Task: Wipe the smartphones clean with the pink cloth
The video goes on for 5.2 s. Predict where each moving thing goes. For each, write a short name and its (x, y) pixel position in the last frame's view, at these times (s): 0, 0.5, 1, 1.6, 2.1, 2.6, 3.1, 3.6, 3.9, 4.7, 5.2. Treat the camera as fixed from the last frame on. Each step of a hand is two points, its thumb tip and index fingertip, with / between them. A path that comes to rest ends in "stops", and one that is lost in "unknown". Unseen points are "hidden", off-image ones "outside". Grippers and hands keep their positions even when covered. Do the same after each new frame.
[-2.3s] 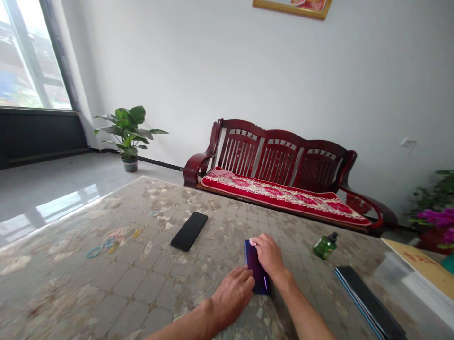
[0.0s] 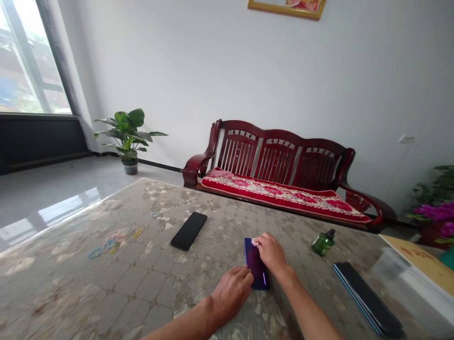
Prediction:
small pink cloth: (255, 242) (259, 251) (258, 258) (243, 244) (260, 243) (256, 248) (252, 245) (258, 245) (255, 262) (272, 250) (276, 249)
left hand: (249, 285)/(251, 290) (249, 286)/(252, 289) (248, 286)/(251, 290) (247, 286)/(250, 291) (249, 286)/(252, 289) (250, 285)/(251, 290) (248, 285)/(252, 289) (249, 285)/(251, 289) (249, 285)/(253, 289) (244, 271)/(261, 266) (243, 264)/(260, 252)
right hand: (260, 243)/(253, 246) (264, 252)/(256, 254) (263, 257)/(256, 260) (247, 243)/(242, 247) (264, 245)/(259, 246) (258, 250)/(253, 254) (256, 247)/(249, 249) (262, 247)/(255, 250) (260, 261)/(253, 264) (273, 250)/(271, 246) (276, 248)/(275, 244)

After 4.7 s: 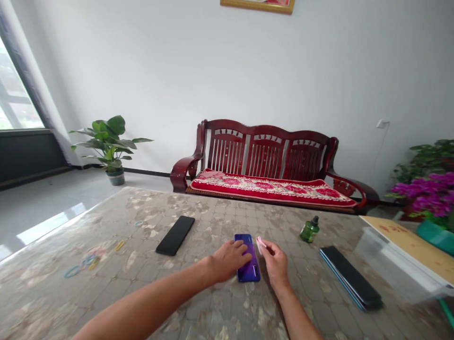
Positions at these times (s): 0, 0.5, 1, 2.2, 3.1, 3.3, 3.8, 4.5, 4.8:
purple-blue smartphone: (247, 258) (246, 261) (238, 254) (246, 266) stops
small pink cloth: (260, 244) (264, 242) (264, 242) (253, 253) (246, 252) (245, 240) (244, 240) (239, 245) (242, 238)
left hand: (234, 269)/(249, 261) (232, 262)/(250, 247) (234, 265)/(230, 247) (243, 294)/(249, 277) (246, 291)/(246, 284) (244, 290)/(245, 285) (246, 290)/(244, 284) (246, 289)/(242, 286) (247, 288)/(241, 287)
right hand: (261, 244)/(259, 241) (263, 242)/(263, 238) (264, 242)/(264, 238) (256, 253)/(250, 255) (250, 252)/(244, 255) (248, 240)/(244, 244) (248, 241)/(244, 246) (242, 245)/(239, 251) (247, 238)/(243, 243)

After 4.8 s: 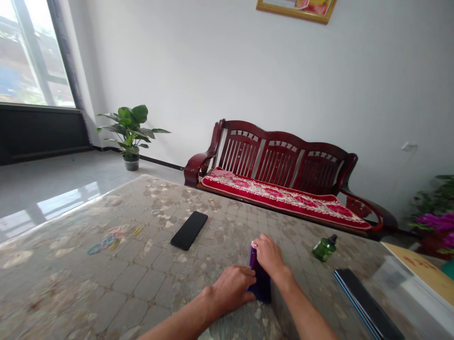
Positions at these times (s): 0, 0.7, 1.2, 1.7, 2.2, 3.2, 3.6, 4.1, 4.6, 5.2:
purple-blue smartphone: (260, 273) (260, 269) (260, 265) (257, 257) stops
small pink cloth: (254, 245) (260, 248) (263, 248) (258, 248) (256, 246) (257, 248) (258, 245) (257, 250) (254, 249) (253, 249)
left hand: (258, 298)/(252, 295) (256, 294)/(257, 288) (255, 289)/(256, 284) (251, 275)/(254, 272) (250, 275)/(252, 272) (250, 274)/(254, 272) (250, 273)/(252, 275) stops
right hand: (259, 245)/(254, 250) (264, 250)/(258, 253) (267, 251)/(260, 252) (263, 252)/(255, 250) (261, 249)/(253, 246) (262, 251)/(254, 249) (262, 246)/(256, 245) (262, 252)/(255, 253) (259, 250)/(253, 253) (258, 248)/(252, 251)

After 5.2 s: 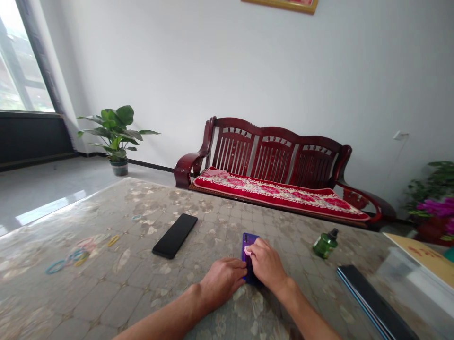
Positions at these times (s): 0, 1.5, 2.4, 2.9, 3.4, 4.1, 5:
small pink cloth: (248, 250) (244, 249) (248, 259) (249, 261) (251, 262) (263, 257) (253, 259)
left hand: (245, 281)/(247, 283) (246, 279)/(246, 285) (245, 277)/(249, 280) (232, 257)/(251, 251) (241, 256)/(261, 247) (238, 271)/(235, 244) (236, 277)/(236, 255)
right hand: (253, 249)/(247, 253) (249, 248)/(242, 253) (255, 258)/(247, 260) (255, 263)/(249, 266) (259, 266)/(250, 265) (270, 259)/(262, 259) (260, 262)/(253, 263)

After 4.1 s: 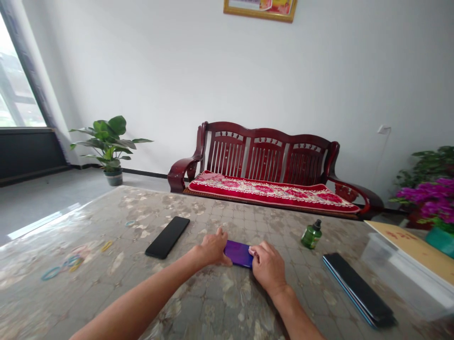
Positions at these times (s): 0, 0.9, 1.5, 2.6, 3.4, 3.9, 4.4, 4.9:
purple-blue smartphone: (236, 253) (236, 254) (235, 254) (236, 249) (241, 238) (236, 233) (232, 236) (232, 254)
small pink cloth: (252, 251) (243, 254) (231, 250) (254, 242) (267, 239) (261, 249) stops
left hand: (228, 267)/(226, 241) (226, 273)/(227, 252) (226, 272)/(227, 253) (232, 257)/(230, 251) (228, 244)/(225, 246) (224, 225)/(223, 235) unknown
right hand: (258, 253)/(251, 254) (249, 256)/(242, 258) (237, 252)/(230, 253) (260, 245)/(253, 242) (267, 238)/(264, 237) (270, 245)/(266, 237) (250, 255)/(248, 227) (239, 268)/(234, 232)

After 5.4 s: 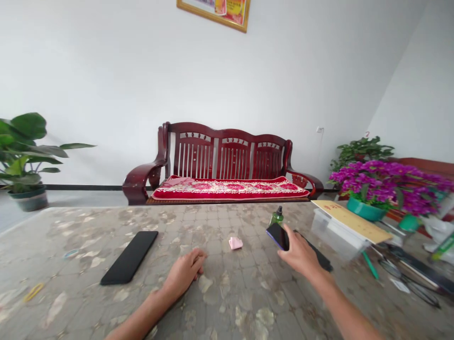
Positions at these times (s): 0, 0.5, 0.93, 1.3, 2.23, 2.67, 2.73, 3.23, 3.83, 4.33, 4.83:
purple-blue smartphone: (284, 241) (304, 246) (305, 247) (311, 253) stops
small pink cloth: (236, 243) (236, 243) (236, 243) (236, 243) (234, 245) (235, 244) (235, 243) (240, 239) (244, 236) (243, 234) (238, 236)
black smartphone: (131, 257) (131, 257) (131, 257) (131, 257) (133, 253) (136, 253) (136, 253) (125, 251) (198, 253) (220, 259) (221, 259)
left hand: (205, 257)/(205, 263) (203, 260)/(205, 265) (204, 261)/(205, 266) (203, 262)/(205, 266) (151, 258)/(144, 241) (139, 263)/(141, 253) (139, 265)/(142, 253) (127, 250)/(130, 250) (199, 246)/(195, 253) (219, 269)/(228, 259) (220, 272)/(224, 255)
right hand: (282, 249)/(284, 226) (300, 250)/(307, 230) (300, 252)/(306, 231) (299, 250)/(304, 232) (235, 242)/(234, 244) (235, 241)/(235, 244) (236, 240)/(235, 241) (241, 236)/(238, 233) (245, 233)/(241, 231) (243, 230)/(239, 231) (239, 232)/(236, 234)

